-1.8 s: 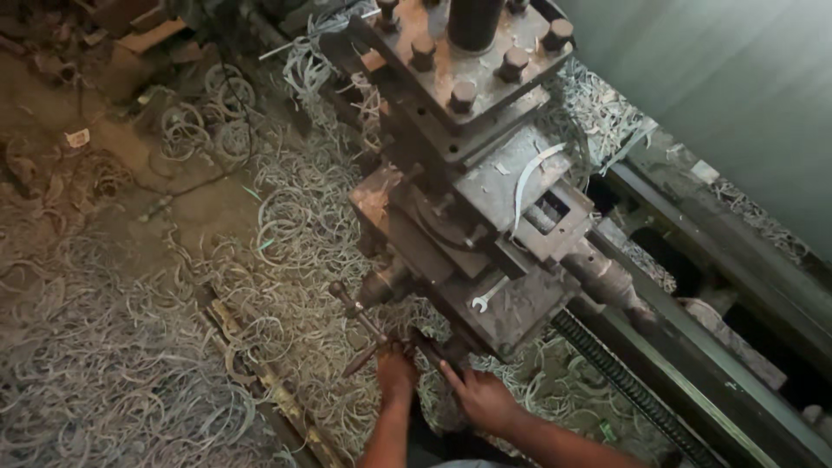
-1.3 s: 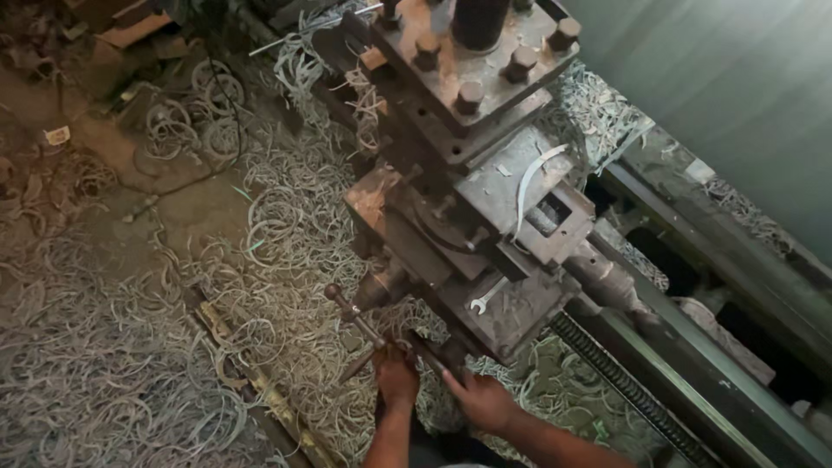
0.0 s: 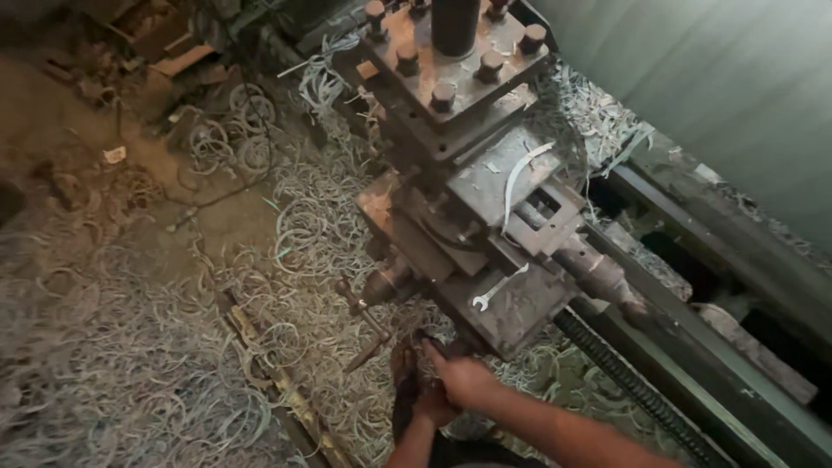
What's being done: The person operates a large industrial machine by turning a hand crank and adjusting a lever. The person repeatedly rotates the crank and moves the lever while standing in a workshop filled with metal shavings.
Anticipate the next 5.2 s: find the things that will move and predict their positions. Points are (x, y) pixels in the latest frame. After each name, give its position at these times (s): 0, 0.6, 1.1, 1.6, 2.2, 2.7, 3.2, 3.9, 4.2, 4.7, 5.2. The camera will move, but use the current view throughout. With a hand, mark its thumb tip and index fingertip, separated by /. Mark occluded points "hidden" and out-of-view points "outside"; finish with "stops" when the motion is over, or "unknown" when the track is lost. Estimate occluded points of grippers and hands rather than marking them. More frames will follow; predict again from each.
left hand: (470, 403)/(455, 381) (480, 407)/(469, 378) (480, 410)/(466, 386) (485, 412)/(479, 391) (476, 409)/(466, 393) (466, 404)/(461, 394) (460, 391)/(453, 387) (436, 383)/(428, 375) (446, 392)/(440, 383) (424, 363)/(415, 366) (419, 356)/(413, 353)
right hand: (453, 390)/(433, 344) (455, 393)/(432, 349) (454, 393)/(434, 347) (458, 381)/(439, 337) (463, 394)/(445, 350) (450, 392)/(433, 340) (442, 371)/(426, 325) (419, 361)/(413, 320) (453, 397)/(444, 347) (449, 376)/(433, 332) (458, 375)/(436, 335)

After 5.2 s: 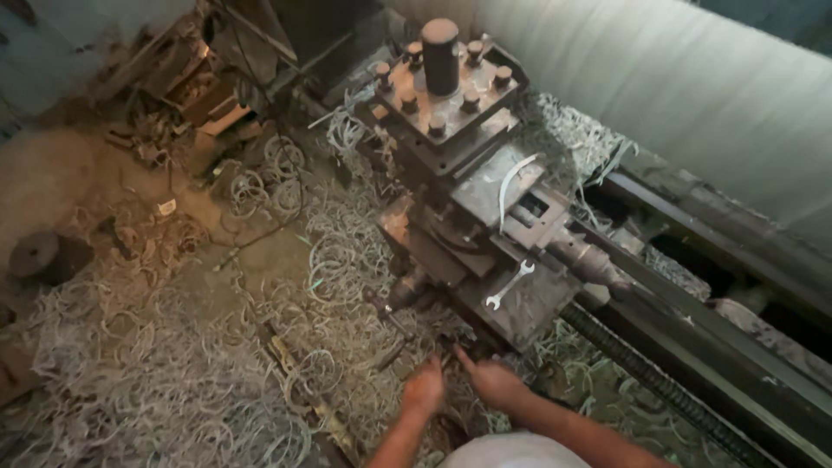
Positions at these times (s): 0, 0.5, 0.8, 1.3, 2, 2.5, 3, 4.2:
black lathe handwheel with crank handle: (468, 360) (466, 358) (467, 361) (467, 362) (467, 364) (473, 374) (469, 384) (472, 389)
left hand: (443, 366)/(437, 365) (435, 357)/(431, 353) (437, 360)/(433, 363) (431, 356)/(429, 355) (432, 350)/(427, 349) (438, 354)/(431, 355) (437, 363)/(429, 366) (448, 374)/(446, 374)
right hand: (480, 381)/(457, 343) (464, 370)/(445, 332) (486, 386)/(466, 351) (487, 395)/(470, 356) (487, 394)/(472, 355) (569, 286)/(579, 262) (576, 286)/(597, 260) (578, 290)/(597, 266)

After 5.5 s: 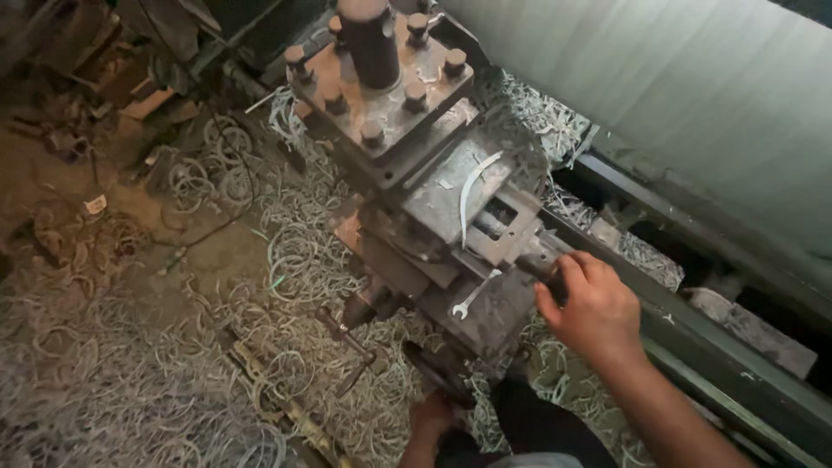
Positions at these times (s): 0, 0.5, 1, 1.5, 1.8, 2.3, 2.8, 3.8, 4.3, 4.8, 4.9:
left hand: (451, 397)/(448, 387) (462, 398)/(452, 389) (468, 405)/(453, 393) (476, 412)/(458, 404) (475, 412)/(457, 400) (471, 408)/(460, 405) (468, 401)/(459, 396) (453, 407)/(443, 400) (437, 396)/(434, 393) (420, 387)/(414, 382) (415, 377)/(417, 380)

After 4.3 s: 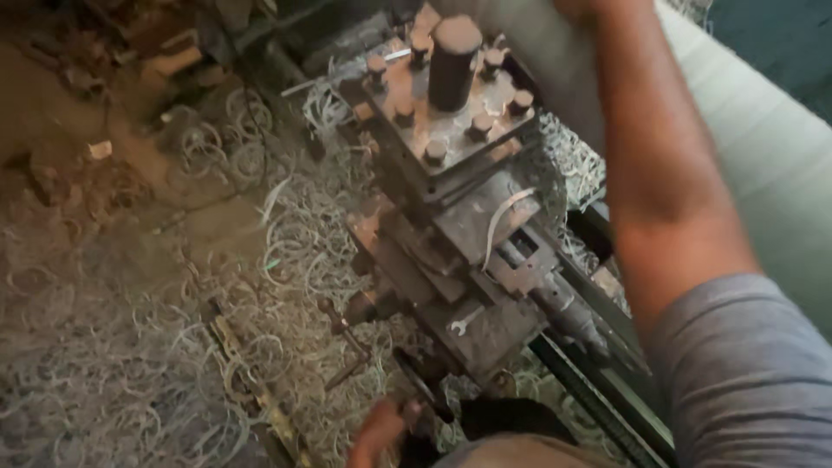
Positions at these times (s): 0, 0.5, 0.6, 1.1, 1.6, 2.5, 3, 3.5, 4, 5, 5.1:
left hand: (416, 407)/(413, 403) (402, 394)/(395, 389) (399, 384)/(399, 387) (401, 383)/(393, 377) (393, 378)/(385, 374) (385, 364)/(384, 351) (381, 359)/(378, 352) (382, 359)/(376, 350) (381, 361)/(375, 356) (388, 363)/(379, 361) (388, 364)/(380, 363)

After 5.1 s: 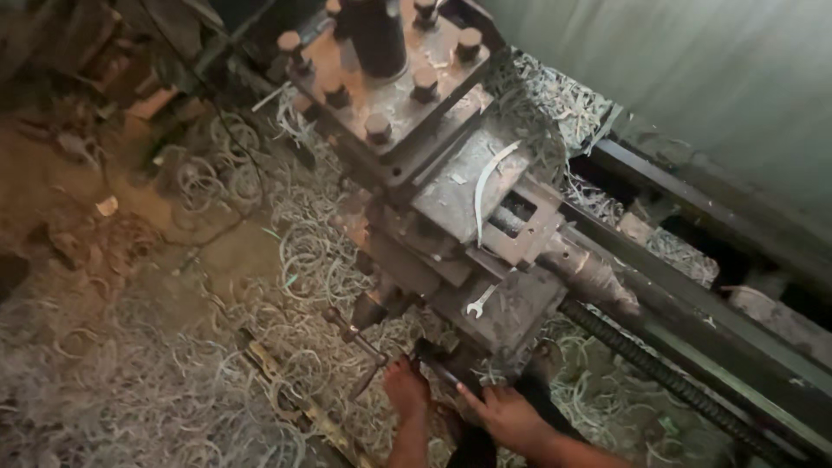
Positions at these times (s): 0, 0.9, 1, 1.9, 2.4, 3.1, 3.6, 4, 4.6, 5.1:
left hand: (416, 357)/(408, 356) (434, 371)/(423, 364) (444, 378)/(433, 369) (471, 395)/(460, 376) (490, 398)/(486, 368) (481, 406)/(479, 387) (482, 405)/(467, 396) (478, 409)/(464, 398) (463, 397)/(451, 394) (453, 393)/(450, 399)
right hand: (488, 415)/(460, 382) (463, 406)/(445, 372) (458, 404)/(439, 363) (458, 395)/(433, 360) (444, 388)/(427, 351) (574, 280)/(578, 248) stops

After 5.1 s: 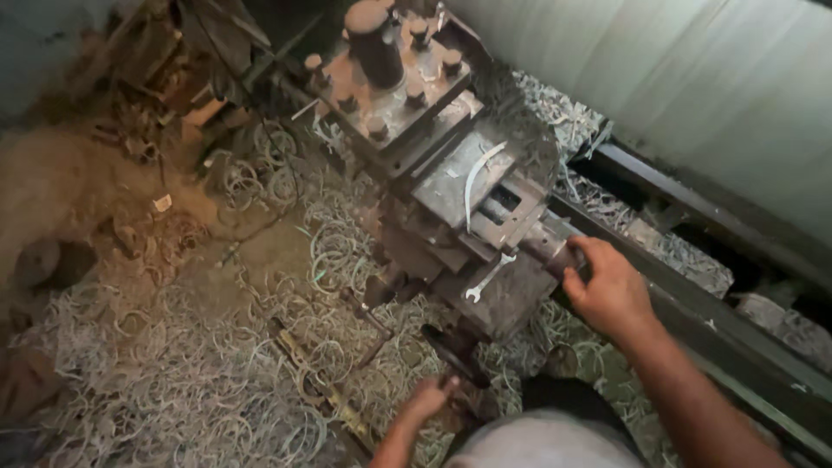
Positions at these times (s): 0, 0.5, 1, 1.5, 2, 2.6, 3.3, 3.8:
left hand: (462, 383)/(460, 390) (452, 379)/(445, 382) (445, 380)/(441, 374) (435, 368)/(425, 366) (430, 353)/(418, 346) (424, 345)/(414, 346) stops
right hand: (568, 272)/(575, 241) (569, 271)/(576, 239) (569, 273)/(577, 241) (572, 275)/(580, 242) (577, 272)/(585, 240) (577, 272)/(583, 241) (582, 274)/(590, 241) (587, 280)/(592, 246)

